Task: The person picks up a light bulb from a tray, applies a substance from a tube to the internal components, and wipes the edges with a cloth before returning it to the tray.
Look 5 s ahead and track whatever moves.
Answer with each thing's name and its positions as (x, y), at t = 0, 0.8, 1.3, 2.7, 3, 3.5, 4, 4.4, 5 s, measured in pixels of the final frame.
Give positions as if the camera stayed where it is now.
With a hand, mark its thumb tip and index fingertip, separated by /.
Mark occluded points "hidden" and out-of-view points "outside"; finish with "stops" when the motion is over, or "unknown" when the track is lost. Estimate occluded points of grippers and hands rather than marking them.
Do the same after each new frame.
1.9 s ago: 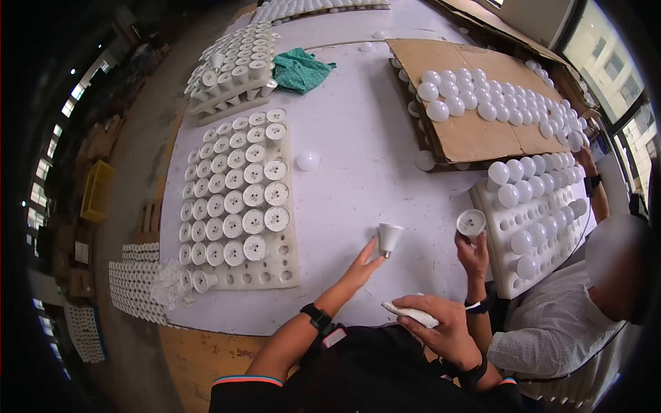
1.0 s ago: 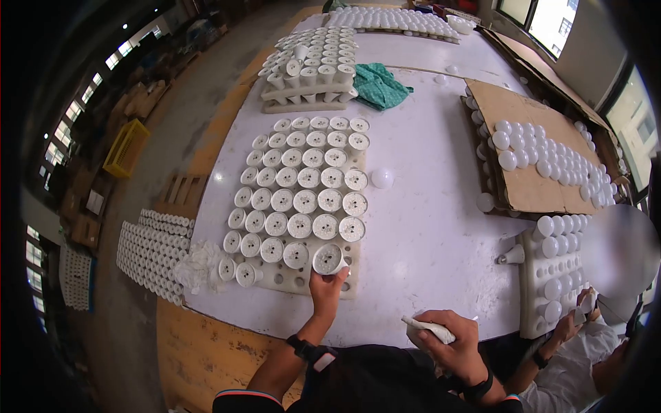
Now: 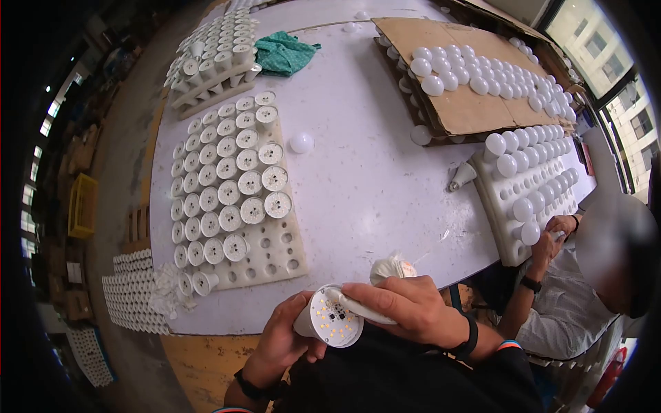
white glue squeeze bag: (382, 294) (385, 290) (387, 290) (422, 277) (376, 288) (352, 300) (376, 293) stops
white LED bulb housing: (330, 316) (340, 309) (344, 302) (449, 155) stops
white LED bulb housing: (236, 247) (236, 247) (236, 247) (236, 247) (236, 247) (258, 267) (327, 305) (332, 313) (332, 312)
left hand: (291, 294)/(329, 301) (295, 306)/(314, 288) (297, 325)/(302, 310) (351, 246)/(354, 244) (246, 264)/(238, 262) (253, 271)/(259, 262) (288, 290)/(324, 296) (293, 295)/(329, 301) (290, 306)/(313, 292)
right hand: (367, 312)/(351, 283) (373, 306)/(360, 284) (369, 309)/(370, 293) (405, 285)/(402, 265) (364, 296)/(356, 280) (342, 302)/(336, 286) (362, 309)/(349, 282) (362, 308)/(346, 283) (373, 306)/(357, 284)

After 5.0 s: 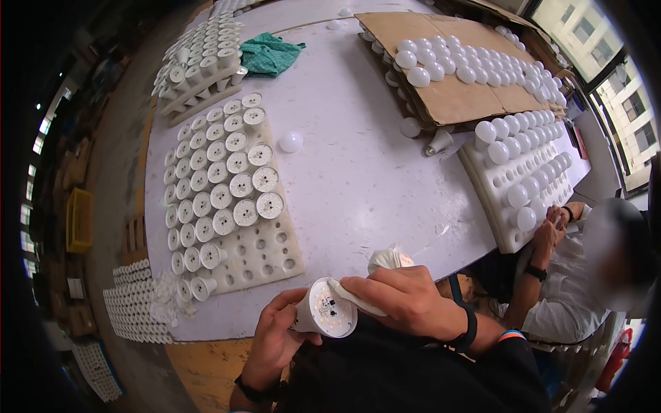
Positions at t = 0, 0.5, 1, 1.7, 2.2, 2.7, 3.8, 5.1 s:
white glue squeeze bag: (374, 287) (377, 288) (379, 297) (450, 273) (375, 295) (332, 310) (373, 291) (379, 293)
white LED bulb housing: (326, 309) (329, 307) (322, 312) (385, 226) (417, 200) stops
white LED bulb housing: (201, 288) (201, 288) (201, 288) (201, 288) (201, 288) (199, 287) (328, 311) (326, 308)
left hand: (285, 305)/(307, 290) (299, 330)/(304, 314) (296, 330)/(287, 337) (372, 233)/(374, 225) (243, 288)/(244, 284) (215, 282)/(203, 281) (282, 296)/(322, 304) (287, 329)/(295, 311)
right hand: (368, 300)/(349, 278) (364, 304)/(361, 287) (355, 309)/(363, 298) (434, 281)/(432, 263) (365, 299)/(358, 283) (325, 313)/(314, 296) (360, 305)/(344, 278) (365, 310)/(363, 295)

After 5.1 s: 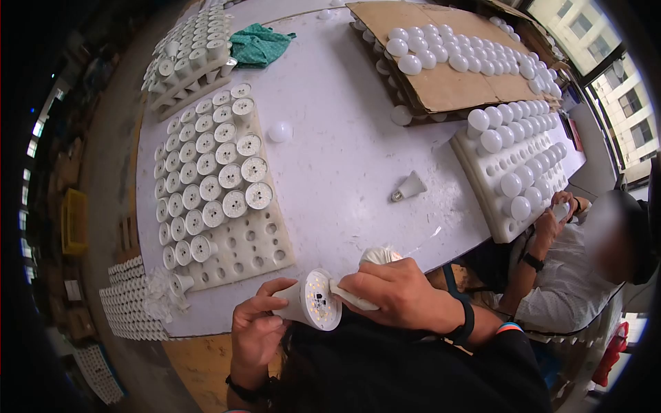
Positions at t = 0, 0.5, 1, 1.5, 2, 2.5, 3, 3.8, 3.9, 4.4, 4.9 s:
white glue squeeze bag: (368, 285) (371, 294) (442, 261) (380, 275) (310, 300) (341, 292) (365, 289) (363, 287) (364, 286) (368, 285) (368, 293)
white LED bulb housing: (312, 300) (314, 307) (361, 195) (409, 145) stops
white LED bulb housing: (182, 283) (182, 283) (182, 283) (182, 283) (179, 281) (240, 294) (310, 307) (312, 316) (312, 316) (315, 305) (312, 304)
left hand: (275, 323)/(282, 304) (283, 326)/(282, 325) (353, 205)/(352, 200) (240, 265)/(243, 262) (191, 278)/(181, 279) (246, 319)/(263, 279) (275, 294)/(315, 295) (278, 295)/(313, 293) (275, 301)/(308, 289) (285, 329)/(287, 299) (286, 325)/(282, 335)
right hand: (354, 302)/(352, 287) (349, 305)/(354, 291) (425, 274)/(424, 256) (373, 279)/(364, 262) (308, 303)/(297, 288) (334, 298)/(319, 277) (350, 303)/(332, 277) (354, 303)/(331, 278) (357, 301)/(335, 277) (361, 300)/(349, 284) (348, 311)/(353, 295)

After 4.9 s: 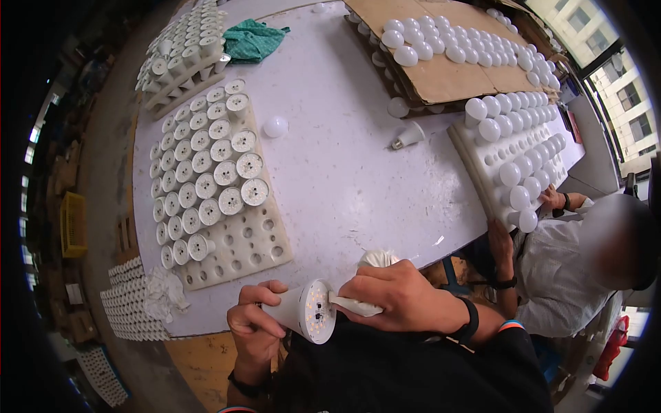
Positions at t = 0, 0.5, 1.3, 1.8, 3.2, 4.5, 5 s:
white glue squeeze bag: (366, 293) (421, 274) (351, 290) (331, 292) (366, 280) (417, 264) (335, 278)
white LED bulb housing: (306, 311) (369, 241) (388, 170) (388, 170) (388, 170) hidden hidden
white LED bulb housing: (198, 247) (198, 247) (197, 249) (219, 264) (317, 296) (453, 157) (453, 157)
left hand: (283, 326)/(279, 335) (331, 246)/(337, 241) (213, 260)/(203, 257) (215, 270)/(231, 259) (281, 310)/(293, 278) (348, 216)/(351, 213) (197, 264)/(188, 264)
right hand: (345, 312)/(350, 295) (401, 292)/(398, 268) (339, 299)/(330, 283) (323, 301)/(310, 282) (361, 293)/(349, 278) (398, 275)/(398, 251) (329, 276)/(323, 260)

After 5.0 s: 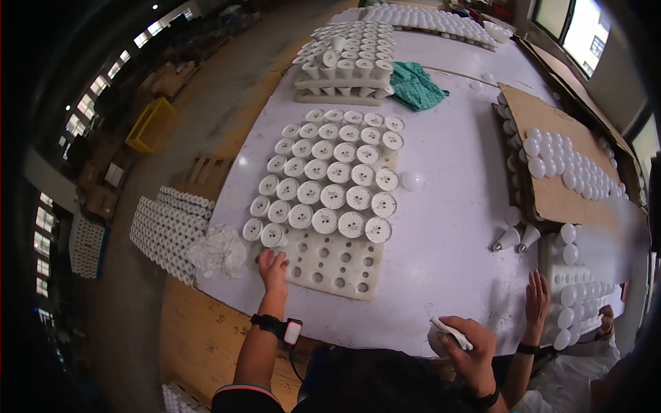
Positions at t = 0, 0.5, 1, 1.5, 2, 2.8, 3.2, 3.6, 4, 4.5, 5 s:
white glue squeeze bag: (448, 336) (456, 336) (488, 342) (474, 341) (475, 341) (473, 355) (510, 349) (514, 343) (444, 338) (420, 334) (467, 338)
white LED bulb housing: (273, 235) (310, 266) (446, 341) (454, 351) (484, 341) (506, 340) (489, 304) (530, 276) stops
white LED bulb housing: (253, 229) (253, 229) (253, 229) (253, 229) (253, 229) (253, 229) (253, 229) (253, 229) (253, 229) (284, 264) (414, 338)
left hand: (281, 254)/(269, 248) (297, 262)/(316, 261) (409, 315)/(431, 330) (411, 321)/(426, 342) (413, 339)/(424, 319) (403, 358)/(393, 360) (419, 296)/(424, 285) (461, 292)/(458, 285) (264, 260)/(259, 256) (275, 267)/(296, 254) (387, 311)/(410, 330)
right hand: (444, 333)/(447, 319) (443, 339)/(450, 318) (462, 352)/(481, 328) (455, 351)/(466, 328) (462, 351)/(469, 335) (456, 361)/(465, 353) (498, 353)/(500, 338) (500, 348)/(510, 327) (432, 339)/(435, 325) (406, 334)/(410, 318) (446, 349)/(461, 320)

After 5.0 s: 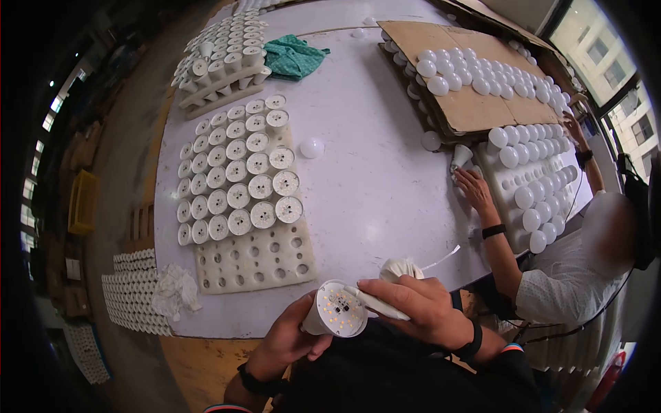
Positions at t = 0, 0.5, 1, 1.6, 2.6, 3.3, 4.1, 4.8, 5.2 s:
white glue squeeze bag: (390, 294) (397, 298) (400, 299) (399, 303) (464, 267) (409, 273) (408, 294) stops
white LED bulb housing: (336, 310) (353, 318) (359, 314) (364, 311) (479, 172) stops
white LED bulb housing: (288, 210) (288, 210) (288, 210) (288, 210) (288, 210) (311, 251) (359, 311) (362, 311) (365, 308)
left hand: (302, 291)/(338, 300) (312, 294)/(348, 304) (311, 305)/(333, 293) (317, 333)/(320, 319) (383, 231)/(382, 228) (302, 250)/(311, 242) (324, 288)/(360, 297) (326, 300)/(351, 294) (334, 326)/(340, 294)
right hand: (377, 310)/(366, 280) (386, 311)/(372, 284) (393, 310)/(384, 293) (384, 319)/(387, 302) (454, 278)/(459, 250) (397, 283)/(394, 263) (391, 310)/(385, 282) (399, 307)/(391, 284) (401, 308)/(401, 294)

